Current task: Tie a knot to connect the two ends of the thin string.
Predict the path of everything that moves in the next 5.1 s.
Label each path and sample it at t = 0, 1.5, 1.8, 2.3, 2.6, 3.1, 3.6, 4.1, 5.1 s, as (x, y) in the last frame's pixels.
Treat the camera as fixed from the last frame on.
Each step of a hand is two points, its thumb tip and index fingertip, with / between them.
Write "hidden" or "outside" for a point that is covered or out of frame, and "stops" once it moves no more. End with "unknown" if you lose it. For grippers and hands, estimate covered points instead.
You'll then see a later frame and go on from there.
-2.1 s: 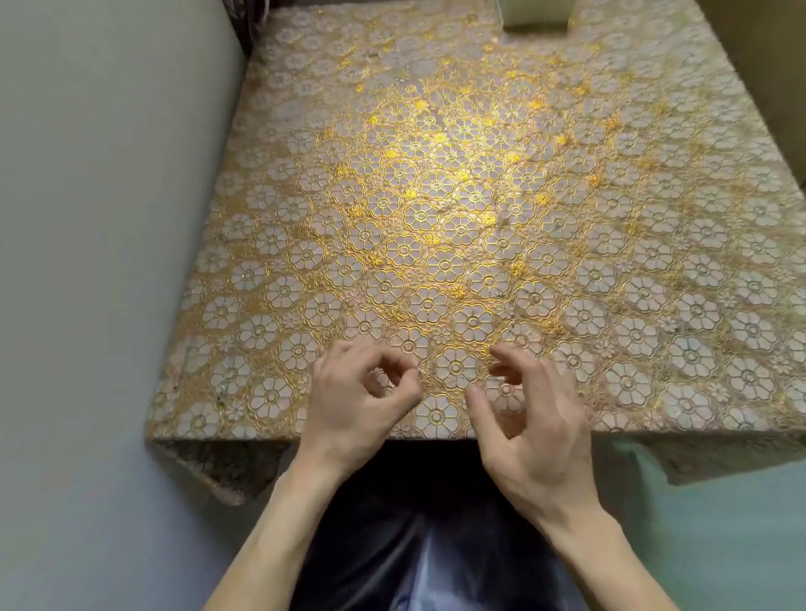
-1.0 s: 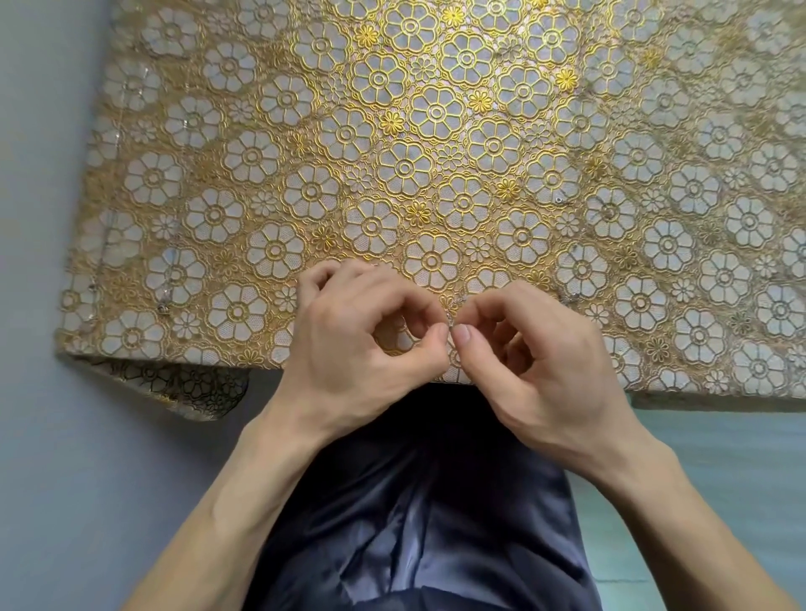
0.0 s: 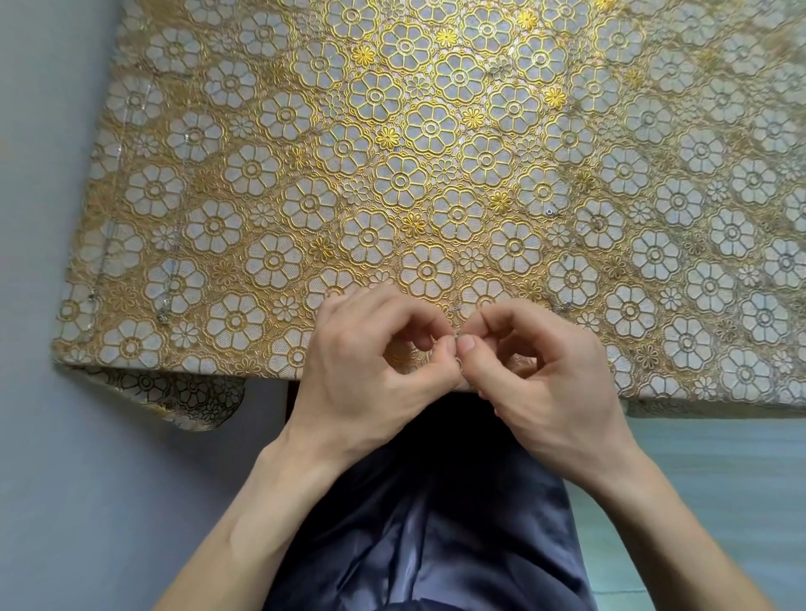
thin silver string: (456, 334) (457, 343) (453, 338) (457, 339) (457, 340) (457, 338) (463, 341) (461, 346) (464, 349)
left hand: (455, 336)/(447, 336) (452, 347)/(448, 345) (445, 341)/(445, 339) (451, 342)/(450, 342) (452, 344)/(451, 344) (451, 334)/(444, 336) (455, 341)/(456, 336) (458, 351)/(453, 350) (453, 353)/(452, 347)
right hand: (457, 341)/(464, 347) (463, 346)/(469, 346) (459, 341)/(467, 342) (466, 342)/(471, 341) (467, 346)/(472, 345) (459, 338)/(467, 349) (469, 338)/(472, 343) (467, 351)/(472, 351) (465, 361)/(468, 366)

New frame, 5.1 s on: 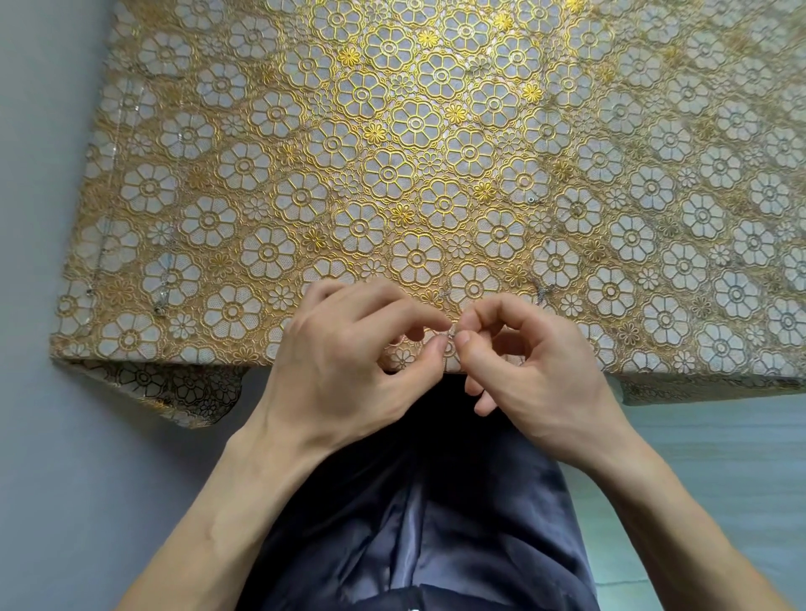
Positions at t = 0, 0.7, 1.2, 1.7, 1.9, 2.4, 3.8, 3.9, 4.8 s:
thin silver string: (453, 328) (450, 334) (453, 328) (455, 331) (455, 333) (458, 345) (462, 354) (462, 354) (456, 353)
left hand: (444, 332)/(442, 326) (439, 333)/(437, 336) (446, 333)/(447, 331) (446, 336)/(446, 336) (446, 338)/(446, 338) (441, 340)/(439, 341) (450, 358)/(450, 347) (450, 358)/(450, 347) (442, 351)/(441, 355)
right hand: (455, 339)/(458, 344) (450, 338)/(457, 349) (453, 331)/(461, 337) (454, 336)/(462, 344) (460, 338)/(464, 346) (449, 359)/(457, 366) (465, 353)/(471, 363) (464, 355)/(470, 365) (459, 364)/(465, 375)

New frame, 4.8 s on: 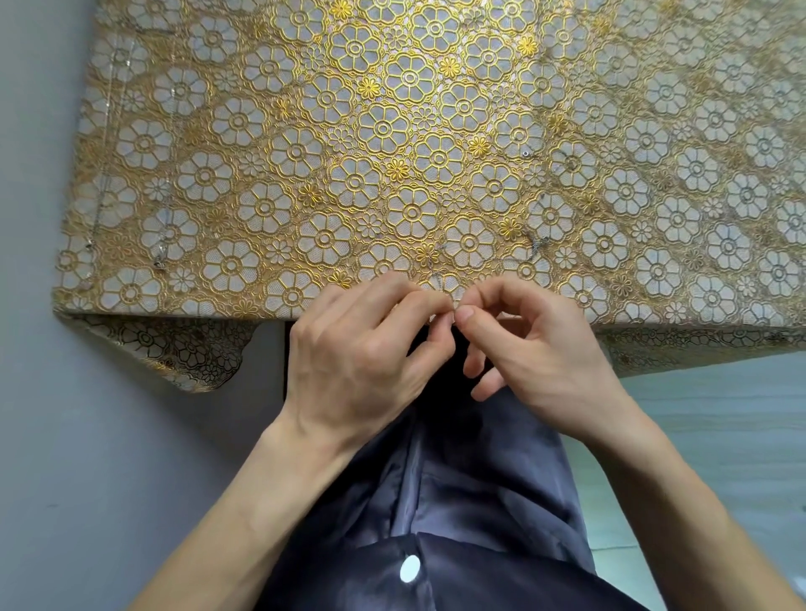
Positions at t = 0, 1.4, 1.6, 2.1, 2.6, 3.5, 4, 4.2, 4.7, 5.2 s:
thin silver string: (451, 300) (448, 322) (450, 324) (452, 325) (451, 327) stops
left hand: (438, 296)/(436, 302) (438, 341)/(448, 347) (445, 341)/(452, 349) (446, 342)/(450, 346) (451, 343)/(452, 346) (453, 345)/(452, 349) (449, 354)/(453, 362) (454, 352)/(456, 352) (454, 348)/(459, 354) (459, 352)/(453, 358)
right hand: (454, 312)/(459, 320) (459, 344)/(462, 348) (459, 345)/(463, 349) (463, 346)/(469, 349) (461, 346)/(465, 346) (462, 345)/(463, 347) (465, 346)/(469, 349) (470, 346)/(473, 350) (467, 351)/(469, 350) (464, 352)/(467, 350)

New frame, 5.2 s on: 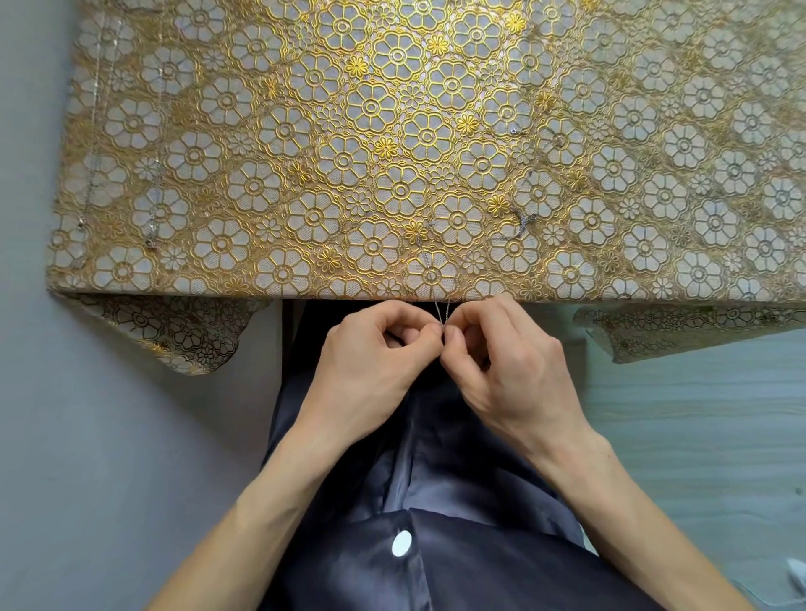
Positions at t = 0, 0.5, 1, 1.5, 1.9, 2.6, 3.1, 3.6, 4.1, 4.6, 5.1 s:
left hand: (447, 327)/(442, 334) (432, 333)/(439, 346) (450, 329)/(445, 339) (444, 332)/(440, 341) (451, 330)/(445, 338) (449, 332)/(447, 327) (452, 329)/(452, 328) (436, 324)/(435, 326) (452, 325)/(449, 325) (451, 327)/(449, 327) (461, 332)/(457, 329)
right hand: (452, 327)/(456, 326) (454, 329)/(456, 329) (458, 328)/(459, 326) (455, 337)/(456, 336) (461, 332)/(461, 331) (460, 329)/(465, 339) (464, 331)/(467, 333) (476, 323)/(480, 336) (463, 326)/(465, 323) (469, 326)/(473, 326) (469, 332)/(472, 332)

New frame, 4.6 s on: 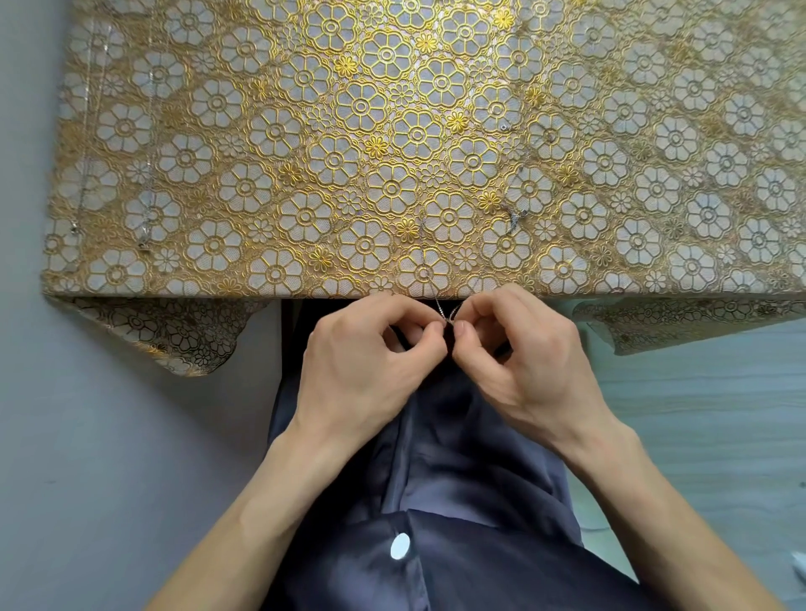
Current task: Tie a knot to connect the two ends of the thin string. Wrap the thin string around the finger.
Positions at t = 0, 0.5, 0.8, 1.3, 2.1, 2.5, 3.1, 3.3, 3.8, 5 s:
thin silver string: (442, 309) (445, 310) (452, 312) (448, 307) (471, 252) (456, 240) (455, 250) (456, 254) (458, 254) (453, 289)
left hand: (443, 324)/(441, 324) (453, 329)/(449, 326) (451, 327)/(446, 326) (457, 318)/(452, 322) (474, 256)/(475, 252) (444, 246)/(449, 243) (444, 257)/(448, 257) (443, 262)/(444, 262) (446, 259)/(445, 262) (449, 293)/(444, 292)
right hand: (462, 322)/(466, 322) (461, 328)/(465, 328) (463, 330)/(466, 330) (462, 324)/(466, 324) (474, 259)/(477, 270) (459, 242)/(464, 254) (461, 248)/(464, 256) (463, 253)/(466, 261) (471, 256)/(470, 257) (458, 294)/(462, 302)

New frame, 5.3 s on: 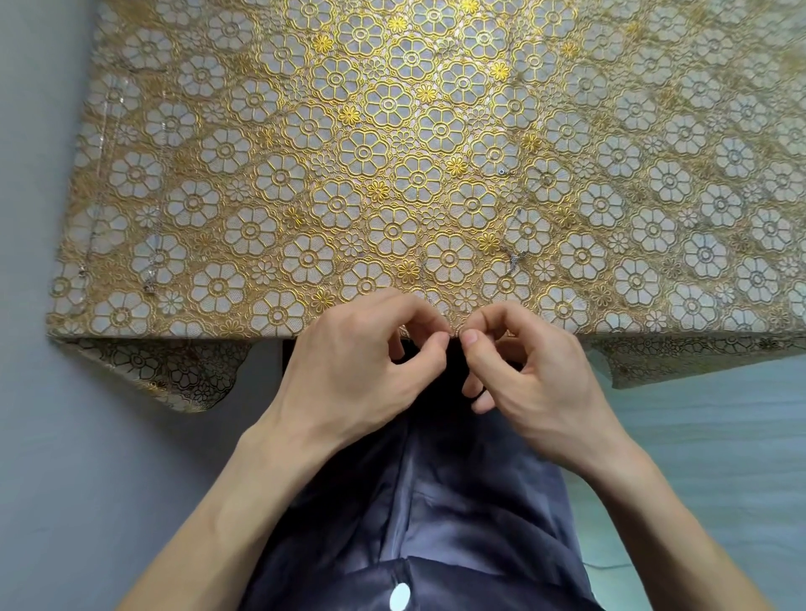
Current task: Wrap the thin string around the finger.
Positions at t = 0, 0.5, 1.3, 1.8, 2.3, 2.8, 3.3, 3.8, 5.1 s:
thin silver string: (455, 331) (447, 339) (438, 342) (439, 343) (438, 343) (426, 344) (423, 299) (436, 216) hidden
left hand: (447, 335)/(443, 333) (438, 345)/(434, 345) (425, 348)/(421, 355) (424, 350)/(420, 355) (421, 348)/(420, 354) (423, 357)/(421, 353) (418, 307)/(418, 305) (434, 233)/(446, 203) (373, 307)/(378, 296)
right hand: (463, 335)/(467, 346) (452, 348)/(446, 359) (436, 360)/(432, 369) (438, 358)/(434, 370) (439, 356)/(437, 368) (432, 373)/(423, 350) (429, 315)/(430, 313) (462, 248)/(468, 256) (410, 307)/(418, 307)

